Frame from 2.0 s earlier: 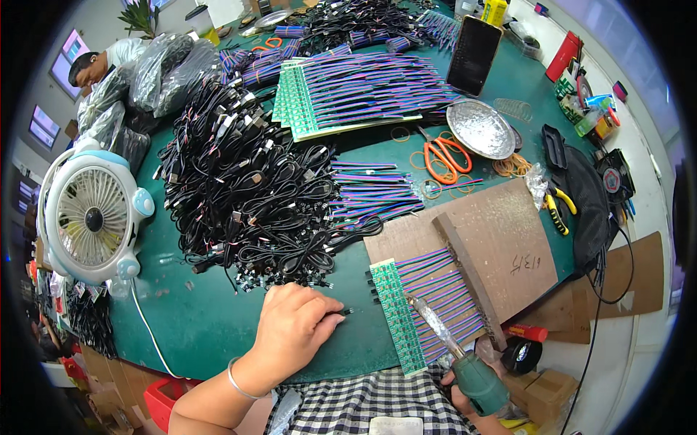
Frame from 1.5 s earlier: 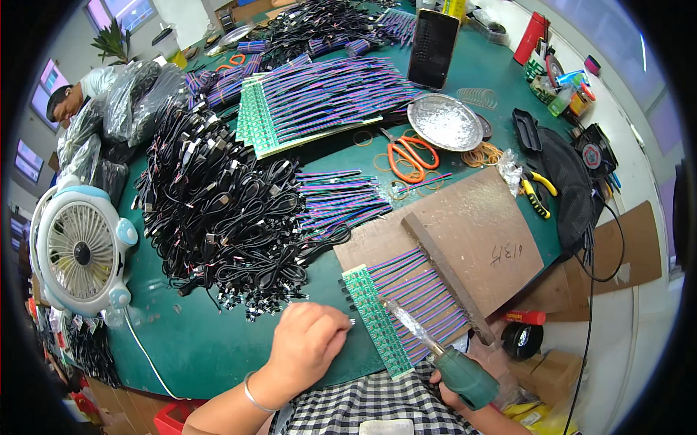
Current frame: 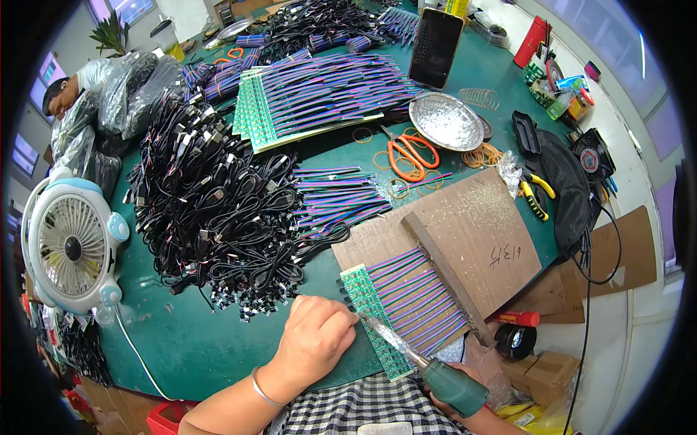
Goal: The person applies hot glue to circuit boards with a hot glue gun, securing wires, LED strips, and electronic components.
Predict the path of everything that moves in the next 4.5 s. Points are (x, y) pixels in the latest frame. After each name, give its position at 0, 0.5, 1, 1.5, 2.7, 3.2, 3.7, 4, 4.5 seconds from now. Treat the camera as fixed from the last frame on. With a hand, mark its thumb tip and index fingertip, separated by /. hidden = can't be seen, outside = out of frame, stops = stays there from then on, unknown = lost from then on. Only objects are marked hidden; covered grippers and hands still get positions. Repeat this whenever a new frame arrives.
green soldering gun: (441, 377) (449, 380) (450, 374) (460, 365) (455, 376) (447, 379) (445, 381) (444, 381) (448, 386)
small black electronic component: hidden hidden hidden (300, 293) (362, 329) (359, 322) stops
left hand: (349, 328)/(350, 321) (349, 327)/(352, 321) (347, 327)/(352, 321) (285, 302)/(290, 294) (353, 338)/(359, 332) (352, 336)/(354, 329) unknown
right hand: (430, 382)/(425, 372) (430, 385)/(427, 379) (434, 385)/(429, 386) (436, 377)/(439, 363) (431, 393)/(440, 370) (432, 386)/(435, 378) (428, 391)/(433, 383) stops

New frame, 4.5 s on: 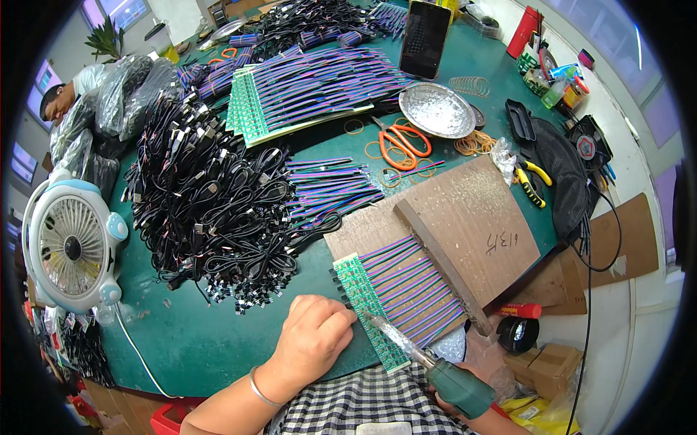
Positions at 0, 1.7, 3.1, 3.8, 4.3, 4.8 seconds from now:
green soldering gun: (449, 378) (536, 306) (489, 320) (425, 330) (426, 323) (426, 319)
small black electronic component: hidden (304, 301) (362, 340) (377, 355) (394, 363) (389, 363)
left hand: (346, 329)/(351, 318) (302, 309)/(298, 302) (358, 346)/(354, 338) (369, 351)/(372, 346) (390, 370)/(383, 360) (374, 365)/(380, 360)
right hand: (430, 383)/(434, 377) (521, 346)/(525, 290) (484, 359)/(447, 337) (391, 369)/(398, 339) (396, 362)/(395, 354) (399, 363)/(397, 353)

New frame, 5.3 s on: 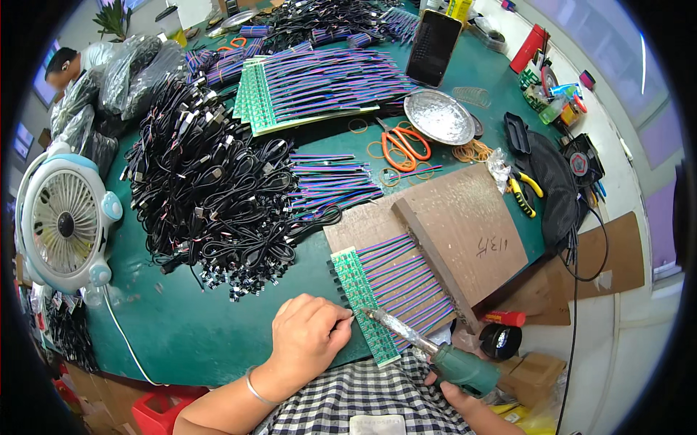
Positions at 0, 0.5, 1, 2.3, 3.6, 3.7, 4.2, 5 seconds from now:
green soldering gun: (453, 364) (444, 370) (442, 375) (454, 367) (451, 368) (461, 362) (415, 322) (468, 357)
small black electronic component: hidden hidden hidden hidden (314, 298) (339, 319) (380, 353) (350, 325)
left hand: (345, 321)/(343, 318) (346, 320)/(343, 318) (345, 320)/(343, 318) (342, 325)/(341, 319) (308, 302)/(310, 297) (332, 326)/(331, 317) (371, 354)/(371, 347) (341, 333)/(340, 331)
right hand: (439, 383)/(434, 357) (423, 388)/(430, 369) (415, 394)/(428, 364) (441, 380)/(440, 372) (428, 377)/(430, 363) (437, 374)/(434, 359) (385, 360)/(388, 343) (432, 366)/(434, 347)

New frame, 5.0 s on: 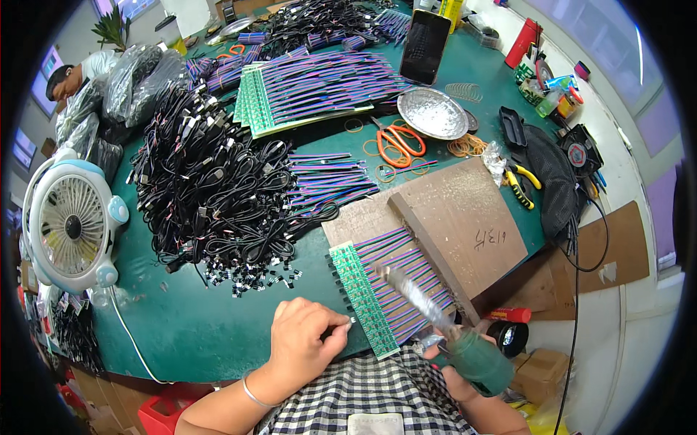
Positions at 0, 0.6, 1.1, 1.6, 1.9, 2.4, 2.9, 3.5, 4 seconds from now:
green soldering gun: (469, 351) (451, 369) (446, 371) (448, 376) (454, 372) (462, 365) (459, 363) (466, 384) (452, 382)
small black electronic component: hidden hidden hidden hidden hidden hidden (315, 315) (360, 331) (359, 323)
left hand: (342, 328)/(340, 325) (348, 324)/(347, 322) (348, 323)/(347, 321) (349, 323)/(347, 320) (348, 323)/(347, 321) (294, 298)/(291, 293) (309, 313)/(307, 307) (350, 336)/(353, 330) (348, 336)/(354, 329)
right hand: (434, 361)/(436, 342) (430, 386)/(433, 368) (423, 389)/(431, 371) (427, 388)/(433, 372) (432, 382)/(432, 373) (448, 372)/(442, 362) (439, 370)/(442, 355) (452, 400)/(459, 375) (445, 381)/(442, 370)

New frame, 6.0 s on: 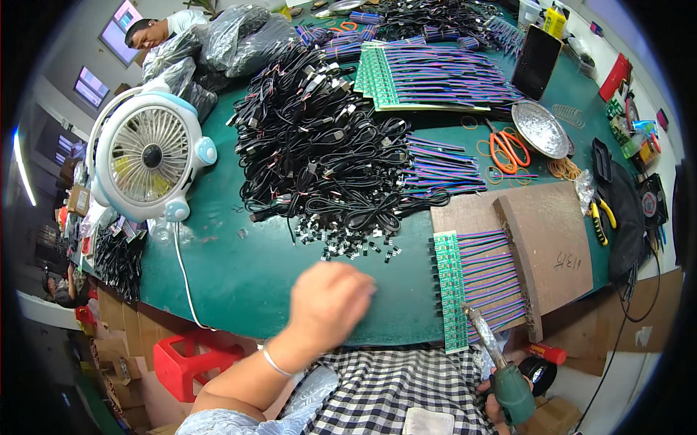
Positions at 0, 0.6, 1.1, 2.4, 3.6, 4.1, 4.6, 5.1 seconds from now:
green soldering gun: (509, 382) (510, 380) (491, 386) (482, 396) (509, 386) (511, 389) (500, 403) (486, 406)
small black electronic component: hidden (320, 259) (343, 279) (431, 321) hidden hidden hidden hidden
small black electronic component: hidden hidden hidden hidden hidden (331, 266) (431, 338) (430, 330)
left hand: (364, 289)/(365, 283) (310, 267)/(317, 259) (330, 284)/(334, 280) (414, 329)/(427, 323) (336, 274)/(334, 274) (326, 272)/(322, 263) (413, 342)/(428, 339) (413, 337)/(427, 332)
right hand: (484, 390)/(493, 371) (507, 392)/(505, 368) (476, 388)/(476, 381) (472, 402)/(481, 390) (473, 376)/(470, 362) (496, 395)/(500, 376) (474, 412)/(490, 394) (475, 419)/(480, 394)

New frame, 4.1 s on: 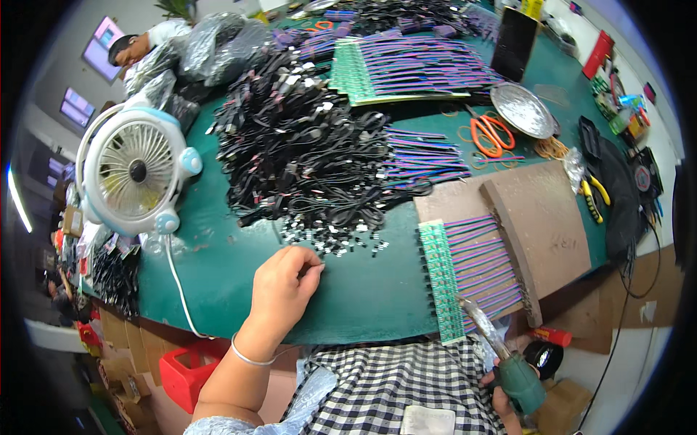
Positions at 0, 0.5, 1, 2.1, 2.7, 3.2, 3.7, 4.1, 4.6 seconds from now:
green soldering gun: (515, 373) (505, 388) (492, 392) (491, 395) (485, 394) (503, 388) (510, 378) (603, 302) (618, 185)
small black electronic component: (323, 265) (430, 330) (428, 322) (426, 320) hidden hidden hidden hidden hidden
small black electronic component: hidden hidden hidden hidden hidden hidden (375, 245) (368, 257) hidden
left hand: (319, 272)/(314, 264) (412, 335)/(427, 330) (412, 330)/(425, 324) (413, 330)/(423, 324) unknown
right hand: (500, 380)/(502, 361) (480, 399)/(494, 380) (482, 406)/(484, 381) (476, 402)/(488, 386) (469, 399)/(488, 382) (491, 391)/(486, 384) (492, 376)/(492, 362) (584, 310)/(587, 299) (608, 212)/(610, 197)

